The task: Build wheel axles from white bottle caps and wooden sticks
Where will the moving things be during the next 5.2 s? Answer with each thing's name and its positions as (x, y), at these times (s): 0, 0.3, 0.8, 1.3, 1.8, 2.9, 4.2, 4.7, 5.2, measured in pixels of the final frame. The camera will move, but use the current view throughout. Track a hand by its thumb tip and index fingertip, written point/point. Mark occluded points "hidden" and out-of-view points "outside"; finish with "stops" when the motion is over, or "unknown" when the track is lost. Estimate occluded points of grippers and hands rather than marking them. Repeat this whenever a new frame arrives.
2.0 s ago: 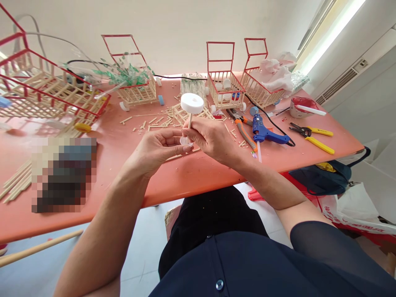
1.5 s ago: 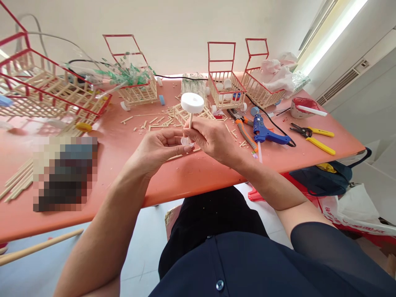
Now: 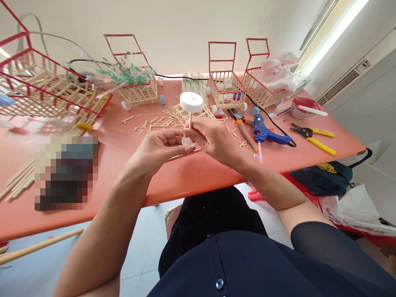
wooden stick axle with white bottle cap wheels: (190, 121) (190, 121) (189, 121) (190, 121) (190, 121) (190, 121) (200, 111) (195, 115) (196, 116)
right hand: (182, 128)/(192, 139) (182, 128)/(192, 139) (182, 128)/(191, 138) (180, 128)/(192, 139) (180, 128)/(195, 138) (181, 127)/(194, 139) (189, 116)/(194, 130) (186, 120)/(191, 132) (186, 121)/(192, 132)

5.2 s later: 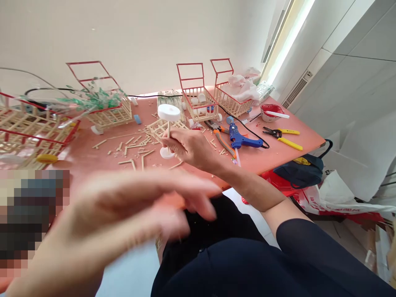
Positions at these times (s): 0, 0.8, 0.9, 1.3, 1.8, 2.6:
left hand: (147, 198)/(158, 188) (183, 157)/(175, 149) (182, 158)/(175, 150) (181, 160)/(176, 150) (180, 160)/(174, 151) (185, 163)/(172, 159)
right hand: (158, 138)/(167, 147) (156, 137)/(168, 146) (156, 138)/(168, 148) (154, 141)/(170, 150) (153, 138)/(169, 147) (152, 139)/(175, 149)

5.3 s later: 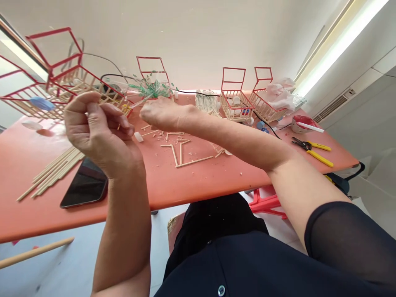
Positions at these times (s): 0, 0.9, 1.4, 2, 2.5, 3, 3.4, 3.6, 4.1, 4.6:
translucent white bottle cap: hidden (228, 151) (227, 156) (218, 157) (216, 153) (214, 151) (216, 151) (216, 152) (218, 153) (218, 154)
blue hot glue gun: (262, 126) (262, 126) (262, 126) (262, 126) (262, 126) (278, 141) (323, 124) (317, 127) (270, 145) (265, 145)
left hand: (103, 106)/(100, 100) (201, 159)/(200, 161) (226, 164)/(222, 152) (218, 159)/(221, 155) (220, 159)/(217, 150) (219, 158)/(214, 149) (219, 158)/(215, 149) (219, 158)/(216, 148) (221, 157)/(221, 150) (221, 159)/(221, 151)

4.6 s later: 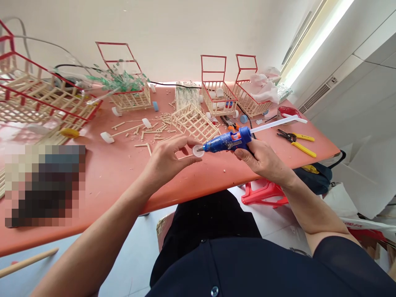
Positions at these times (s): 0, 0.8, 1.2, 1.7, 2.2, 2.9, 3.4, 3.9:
right hand: (233, 150)/(240, 156) (231, 152)/(236, 153) (228, 154)/(233, 156) (229, 154)/(234, 155) (228, 155)/(232, 155) (231, 156)/(236, 157) (229, 157)/(233, 157) (228, 158)/(229, 155)

